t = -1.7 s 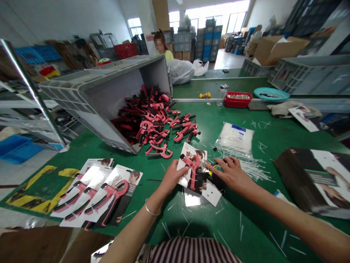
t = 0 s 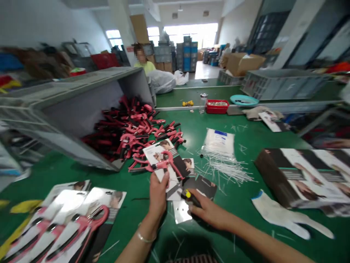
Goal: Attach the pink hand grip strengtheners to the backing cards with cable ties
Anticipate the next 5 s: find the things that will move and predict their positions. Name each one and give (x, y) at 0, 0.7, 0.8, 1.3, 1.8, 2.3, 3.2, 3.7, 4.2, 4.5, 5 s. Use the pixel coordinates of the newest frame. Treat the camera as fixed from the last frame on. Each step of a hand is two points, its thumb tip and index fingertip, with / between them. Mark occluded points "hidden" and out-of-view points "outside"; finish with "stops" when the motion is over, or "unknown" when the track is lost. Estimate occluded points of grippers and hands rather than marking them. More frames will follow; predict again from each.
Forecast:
pink hand grip tied to backing card: hidden (150, 168) (149, 169) (153, 178) (100, 210) (107, 212) stops
yellow and black cutting pliers: (191, 198) (183, 196) (183, 199) (182, 218) (229, 190) (232, 193) stops
printed backing card: (186, 169) (186, 169) (186, 169) (186, 169) (186, 169) (187, 183) (177, 183) (172, 182) (178, 186) (177, 189) (180, 190)
white cable tie: hidden hidden hidden hidden hidden hidden (196, 171) (181, 175) (181, 178) stops
right hand: (188, 209)/(184, 192) (181, 205)/(180, 186) (181, 206)/(181, 186) (183, 220)/(179, 211) (225, 186)/(227, 178) (218, 157)/(219, 157) (197, 169)/(199, 171) (185, 173)/(184, 173) (184, 180)/(182, 180) (185, 182)/(182, 182) (187, 180)/(185, 180)

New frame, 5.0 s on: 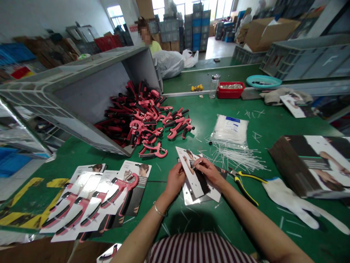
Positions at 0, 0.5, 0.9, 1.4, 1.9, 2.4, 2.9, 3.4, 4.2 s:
printed backing card: (191, 173) (194, 167) (190, 165) (177, 168) (180, 167) (183, 169) (178, 169) (185, 170) (174, 167)
white cable tie: (194, 164) (189, 164) (185, 164) (181, 164) (184, 164) (183, 166) (182, 167) (180, 164) (177, 159)
left hand: (187, 169)/(190, 166) (189, 175)/(193, 174) (185, 170)/(188, 168) (177, 172)/(180, 174) (179, 171)/(179, 173) (180, 172)/(181, 173) (177, 172)/(178, 172) (180, 171)/(177, 164) (166, 176)/(165, 170)
right hand: (197, 165)/(196, 165) (196, 172)/(194, 164) (190, 164)/(190, 165) (182, 165)/(180, 167) (185, 165)/(184, 167) (188, 165)/(184, 166) (185, 169)/(180, 168) (188, 172)/(186, 173) (216, 160)/(216, 161)

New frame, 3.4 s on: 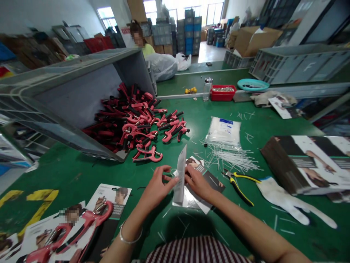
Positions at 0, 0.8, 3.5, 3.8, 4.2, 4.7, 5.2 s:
printed backing card: (180, 175) (169, 172) (193, 169) (181, 183) (184, 180) (185, 182) (186, 183)
white cable tie: hidden hidden (205, 170) (198, 176) (196, 174) (195, 176) (195, 179)
left hand: (175, 176)/(172, 169) (161, 182)/(160, 175) unknown
right hand: (184, 176)/(182, 177) (211, 162)/(212, 164) (210, 167)/(206, 166) (204, 169)/(203, 169) (193, 163)/(192, 162) (192, 169)/(187, 166) (192, 171)/(186, 168)

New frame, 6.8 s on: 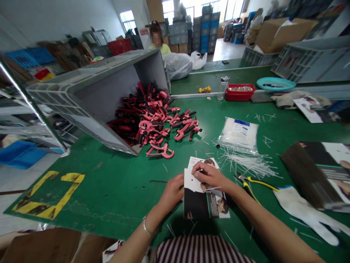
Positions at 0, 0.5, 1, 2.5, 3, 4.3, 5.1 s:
printed backing card: (205, 197) (205, 200) (199, 203) (205, 188) (210, 188) (201, 172) (203, 168)
pink hand grip strengthener: (185, 129) (185, 129) (185, 129) (215, 147) (208, 186) (202, 164) (205, 164)
white cable tie: (212, 188) (211, 194) (203, 195) hidden hidden hidden hidden
left hand: (190, 185)/(196, 183) (190, 186)/(193, 188) (182, 178)/(184, 174) (182, 174)/(182, 166) (196, 187)/(198, 182) (194, 163)/(196, 159) (203, 158)/(206, 157)
right hand: (196, 174)/(194, 174) (195, 177)/(193, 177) (188, 186)/(189, 184) (224, 150)/(222, 153) (215, 179)/(218, 185) (202, 153)/(204, 156) (203, 166)/(202, 167)

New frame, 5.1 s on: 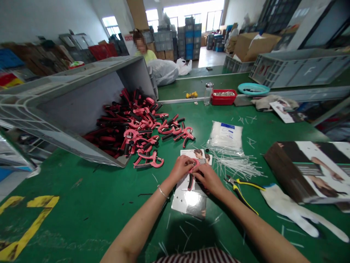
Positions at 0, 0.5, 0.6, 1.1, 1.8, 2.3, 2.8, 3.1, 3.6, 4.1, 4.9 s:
left hand: (193, 164)/(196, 163) (193, 165)/(195, 165) (193, 166)/(195, 165) (193, 166)/(195, 164) (193, 167)/(195, 166) (196, 168)/(196, 171) (196, 186)/(189, 179) (187, 186)/(185, 186) (184, 186)/(186, 184) (188, 184)/(190, 185) (194, 187)/(195, 189)
right hand: (193, 173)/(193, 174) (193, 174)/(192, 175) (193, 172)/(192, 174) (194, 172)/(195, 173) (194, 171)/(195, 173) (198, 167)/(196, 161) (199, 176)/(198, 177) (195, 182)/(195, 183) (193, 187)/(191, 189) (195, 182)/(197, 184) (199, 184)/(197, 186)

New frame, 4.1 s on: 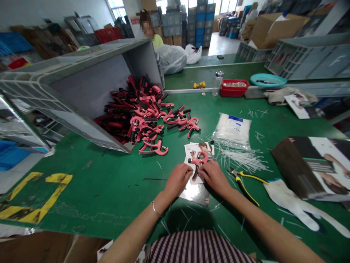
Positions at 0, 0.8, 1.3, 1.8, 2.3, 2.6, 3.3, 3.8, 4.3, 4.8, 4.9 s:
yellow and black cutting pliers: (244, 181) (244, 181) (244, 181) (244, 181) (244, 181) (244, 181) (244, 181) (242, 177) (232, 179) (212, 197) (214, 199)
printed backing card: (197, 164) (199, 166) (200, 166) (199, 165) (200, 165) (199, 165) (199, 165) (199, 170) (190, 174) stops
pink hand grip strengthener: (199, 162) (200, 164) (201, 164) (200, 163) (201, 163) (201, 163) (199, 165) (198, 168) (188, 170) (188, 174) (190, 175)
left hand: (191, 173)/(193, 174) (197, 175)/(198, 178) (195, 176)/(198, 177) (196, 177)/(197, 178) (195, 177)/(198, 172) (196, 176)/(194, 170) (190, 176)/(189, 174) (196, 164)/(197, 164) (184, 167)/(183, 161) (184, 176)/(180, 165) (186, 179)/(183, 166)
right hand: (199, 171)/(200, 173) (202, 173)/(200, 175) (204, 174)/(200, 175) (204, 174)/(200, 176) (199, 176)/(198, 178) (199, 176)/(200, 178) (214, 178)/(212, 173) (251, 188)/(246, 174) (233, 180)/(226, 179) (215, 205)/(207, 199) (215, 206)/(207, 201)

